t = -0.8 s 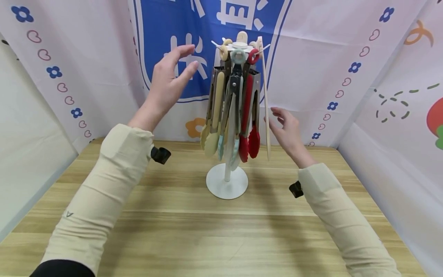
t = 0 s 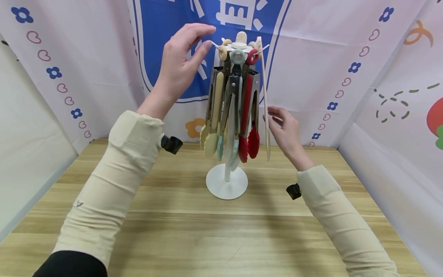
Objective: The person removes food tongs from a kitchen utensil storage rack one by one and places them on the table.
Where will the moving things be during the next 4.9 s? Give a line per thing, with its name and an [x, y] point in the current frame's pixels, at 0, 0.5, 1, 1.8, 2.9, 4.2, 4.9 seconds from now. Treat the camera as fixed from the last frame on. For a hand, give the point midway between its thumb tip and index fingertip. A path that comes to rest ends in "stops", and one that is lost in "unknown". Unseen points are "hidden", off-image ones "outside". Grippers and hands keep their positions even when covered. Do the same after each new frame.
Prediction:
left hand: [207, 38] [215, 42] [216, 48] [215, 49] [216, 49] [216, 49] [218, 52]
right hand: [260, 112] [263, 111] [261, 109] [255, 110] [251, 109] [253, 104] [253, 103]

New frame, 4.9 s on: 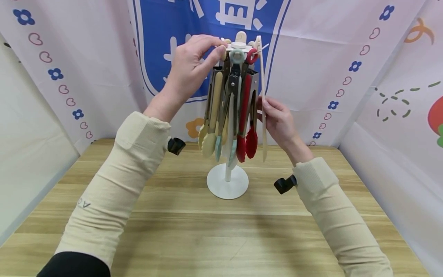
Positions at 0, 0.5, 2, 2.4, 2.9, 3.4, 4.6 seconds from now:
left hand: [218, 52] [216, 51] [211, 44] stops

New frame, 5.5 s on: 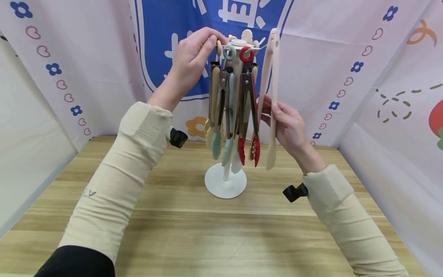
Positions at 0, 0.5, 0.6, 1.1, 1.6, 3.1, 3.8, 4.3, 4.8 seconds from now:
beige plastic tongs: [272, 100] [273, 106] [273, 109] [276, 117] [281, 128] [284, 166] [285, 181] [285, 187] [284, 190]
right hand: [260, 100] [261, 108] [260, 110] [267, 115] [271, 121] [275, 155] [273, 171] [274, 178] [273, 180]

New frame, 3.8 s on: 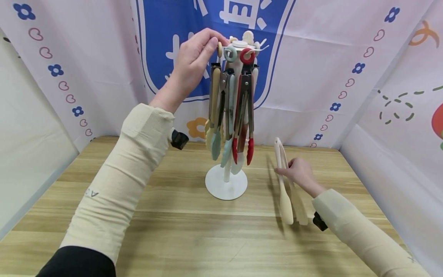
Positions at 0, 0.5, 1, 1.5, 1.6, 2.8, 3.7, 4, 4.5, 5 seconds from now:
beige plastic tongs: [286, 182] [286, 189] [285, 192] [285, 194] stops
right hand: [274, 172] [275, 179] [273, 181] [272, 183] [272, 183] [266, 141] [255, 121] [251, 119] [241, 122] [237, 122]

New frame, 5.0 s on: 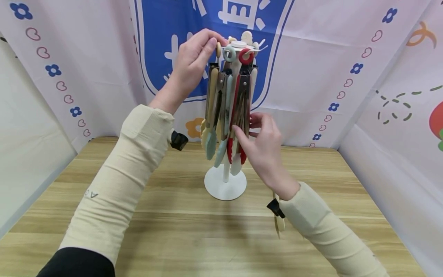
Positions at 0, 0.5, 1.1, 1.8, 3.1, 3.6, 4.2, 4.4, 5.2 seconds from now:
red and steel tongs: [240, 108] [240, 108] [240, 108] [242, 109] [260, 114] [271, 119] [286, 127] [291, 129] [303, 139]
right hand: [236, 122] [234, 121] [234, 120] [237, 121] [252, 126] [263, 128] [280, 134] [284, 134] [296, 141]

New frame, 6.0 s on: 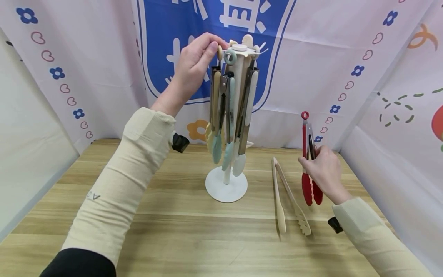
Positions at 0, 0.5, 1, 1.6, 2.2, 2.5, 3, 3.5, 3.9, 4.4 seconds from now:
red and steel tongs: [309, 158] [313, 168] [312, 179] [309, 187] [308, 192] stops
right hand: [302, 156] [305, 165] [303, 174] [299, 181] [297, 186] [298, 187] [298, 188] [293, 179] [280, 160] [269, 147]

